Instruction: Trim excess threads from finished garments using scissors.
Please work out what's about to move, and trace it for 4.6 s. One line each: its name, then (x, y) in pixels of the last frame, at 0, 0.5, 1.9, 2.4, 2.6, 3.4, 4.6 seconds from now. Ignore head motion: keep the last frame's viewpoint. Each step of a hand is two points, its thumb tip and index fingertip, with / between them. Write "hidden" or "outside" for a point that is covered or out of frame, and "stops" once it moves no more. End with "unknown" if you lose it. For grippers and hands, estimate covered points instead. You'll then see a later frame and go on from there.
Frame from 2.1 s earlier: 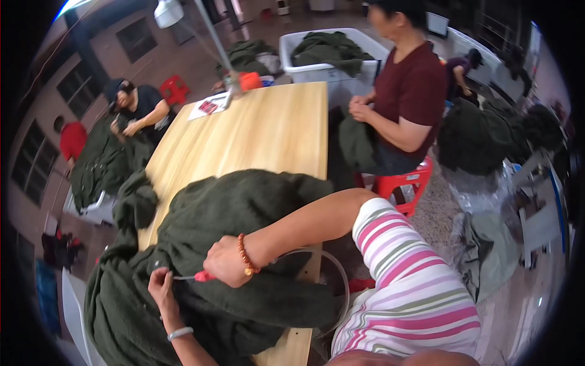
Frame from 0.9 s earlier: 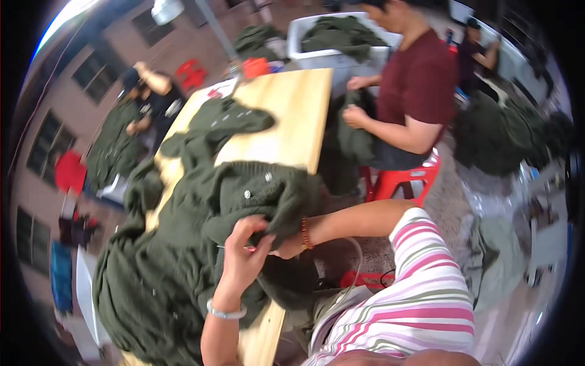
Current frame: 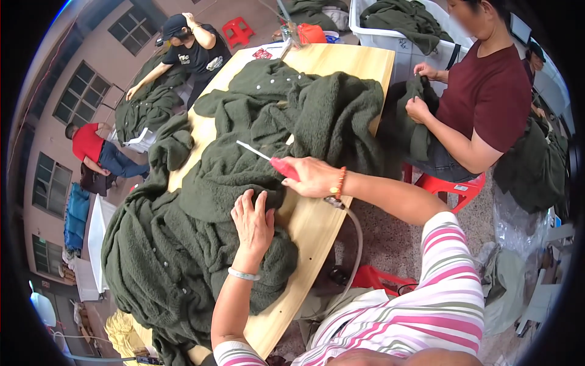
red air blow gun with hose: (284, 168) (312, 119) (257, 109) (252, 115) (252, 115) (110, 156) (293, 248)
dark green knit cardigan: (256, 91) (256, 91) (212, 108) (202, 122) (204, 121) (126, 199) (194, 247)
left hand: (269, 214)/(261, 192) (240, 210)/(231, 188) (254, 266)/(231, 250) (253, 259)/(231, 244) (252, 258)/(231, 242) (251, 243)/(230, 230) (197, 252)/(188, 248)
right hand: (286, 180)/(282, 160) (307, 130)/(306, 125) (261, 120)/(264, 119) (250, 128)/(252, 129) (245, 130)/(253, 129) (114, 178)/(115, 170) (285, 264)/(294, 260)

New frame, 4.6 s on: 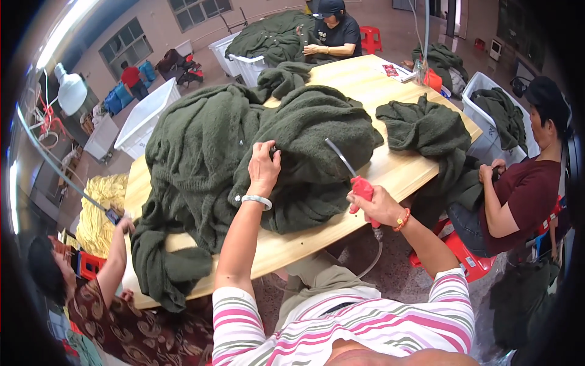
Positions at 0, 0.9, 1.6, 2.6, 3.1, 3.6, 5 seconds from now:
red air blow gun with hose: (363, 190) (333, 194) (323, 201) (316, 211) (312, 218) (341, 197) (414, 40)
dark green knit cardigan: (313, 131) (313, 137) (311, 141) (309, 143) (308, 142) (307, 142) (291, 50)
left hand: (277, 153)/(272, 144) (272, 166)/(269, 159) (269, 167)/(269, 172) (260, 196)/(257, 188) (252, 189)/(253, 189) (239, 190)/(238, 185) (75, 21)/(82, 10)
right hand: (351, 197)/(354, 202) (327, 205)/(334, 200) (319, 211)/(327, 205) (315, 221)/(322, 215) (313, 227)/(321, 221) (336, 207)/(341, 200) (391, 21)/(386, 23)

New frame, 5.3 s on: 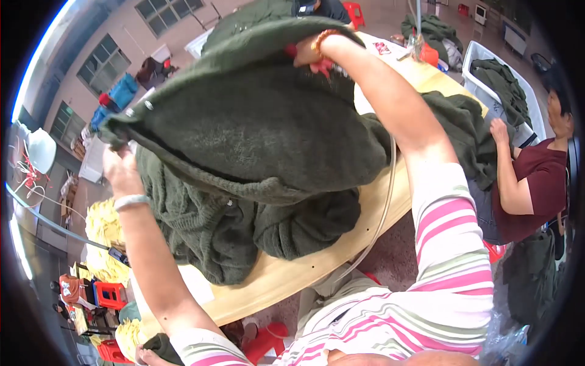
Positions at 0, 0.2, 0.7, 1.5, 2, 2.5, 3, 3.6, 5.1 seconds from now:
red air blow gun with hose: (302, 53) (347, 105) (379, 172) (424, 152) (414, 225) (395, 235) (392, 240) (391, 245) (367, 263)
dark green knit cardigan: (256, 124) (302, 142) (299, 141) (293, 161) (312, 152) (313, 150) (309, 152) (310, 158) (303, 159)
left hand: (131, 117)/(136, 110) (203, 155)/(201, 150) (293, 206)/(295, 193) (349, 231)/(349, 209) (335, 217)/(323, 199) (338, 204)/(340, 194) (340, 207)/(341, 204) (341, 226)/(335, 219) (316, 213)/(321, 207)
right hand: (326, 56)/(338, 64) (350, 117)/(358, 119) (378, 187)/(374, 174) (410, 160)/(405, 145) (409, 233)/(408, 216) (392, 241)/(390, 226) (390, 251)/(390, 241) (388, 253)/(390, 240) (371, 268)/(373, 259)

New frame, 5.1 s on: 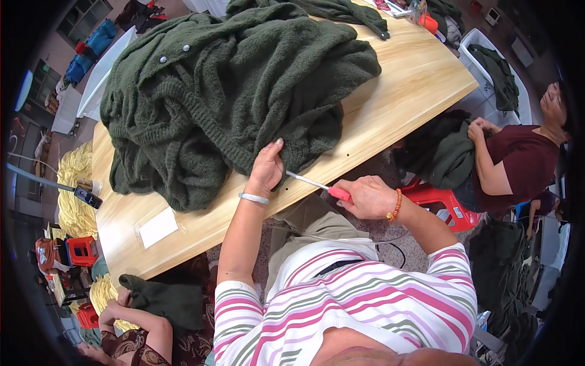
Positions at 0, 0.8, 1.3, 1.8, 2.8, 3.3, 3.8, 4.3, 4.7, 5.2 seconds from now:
red air blow gun with hose: (339, 193) (330, 192) (492, 119) (385, 163) (372, 150) (363, 159) (345, 182) (347, 178) (335, 193) (355, 166)
dark green knit cardigan: (265, 82) (283, 74) (290, 73) (294, 71) (295, 42) (280, 50) (279, 65) (272, 77) (266, 76) (268, 73)
left hand: (278, 141)/(284, 135) (271, 154)/(276, 146) (267, 156)/(272, 151) (307, 154)/(302, 124) (216, 78)/(239, 78) (263, 119)/(265, 115) (273, 135)/(274, 133) (265, 140)/(271, 139) (255, 140)/(263, 137) (276, 149)/(279, 144)
right hand: (345, 199)/(345, 190) (339, 199)/(340, 190) (484, 106)/(479, 106) (379, 173)/(377, 165) (365, 158)/(359, 146) (357, 166)/(352, 154) (345, 189)/(344, 177) (343, 186)/(343, 173) (336, 201)/(338, 190) (353, 175)/(354, 162)

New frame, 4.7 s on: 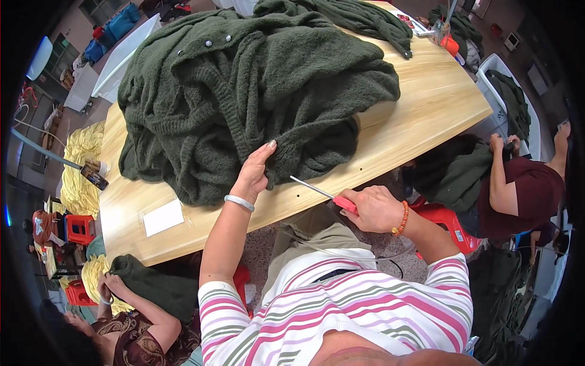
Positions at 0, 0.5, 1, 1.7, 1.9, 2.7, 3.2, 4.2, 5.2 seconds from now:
red air blow gun with hose: (346, 204) (368, 180) (374, 181) (393, 174) (388, 170) (340, 176) (348, 164) (385, 144) (362, 130)
dark green knit cardigan: (292, 82) (295, 79) (300, 74) (288, 46) (197, 63) (151, 240) (137, 219) stops
dark green knit cardigan: hidden hidden hidden hidden hidden (319, 76) (319, 76) (304, 124) (280, 134)
left hand: (273, 143)/(281, 141) (292, 154)/(295, 150) (299, 164)/(296, 161) (190, 51)/(198, 42) (63, 64)/(72, 48) (73, 197)/(66, 196) (241, 127)/(245, 102) (207, 135)/(214, 119) (189, 185)/(186, 158)
right hand: (346, 213)/(349, 202) (365, 188)/(367, 177) (366, 191)/(367, 179) (384, 179)/(381, 167) (379, 177)/(375, 166) (334, 186)/(334, 172) (343, 170)/(344, 158) (376, 147)/(376, 138) (351, 140)/(348, 124)

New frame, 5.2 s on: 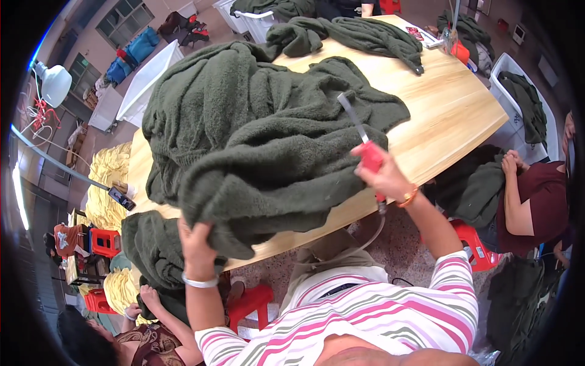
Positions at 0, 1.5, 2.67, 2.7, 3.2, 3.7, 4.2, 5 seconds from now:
red air blow gun with hose: (370, 157) (406, 150) (404, 148) (404, 147) (406, 148) (403, 149) (410, 149) (421, 149)
dark green knit cardigan: (288, 169) (326, 130) (326, 138) (327, 138) (320, 132) (319, 137) (309, 143) (309, 146)
left hand: (206, 218)/(203, 194) (288, 139)/(289, 133) (274, 139)/(278, 135) (276, 138)/(279, 134) (280, 139)/(284, 135) (275, 141)/(279, 137) (283, 140)/(289, 134) (295, 138)/(298, 133)
right hand: (360, 168)/(356, 152) (398, 144)/(394, 141) (394, 143)/(392, 138) (396, 144)/(394, 139) (399, 145)/(397, 140) (396, 145)/(395, 140) (406, 143)/(403, 137) (415, 142)/(412, 135)

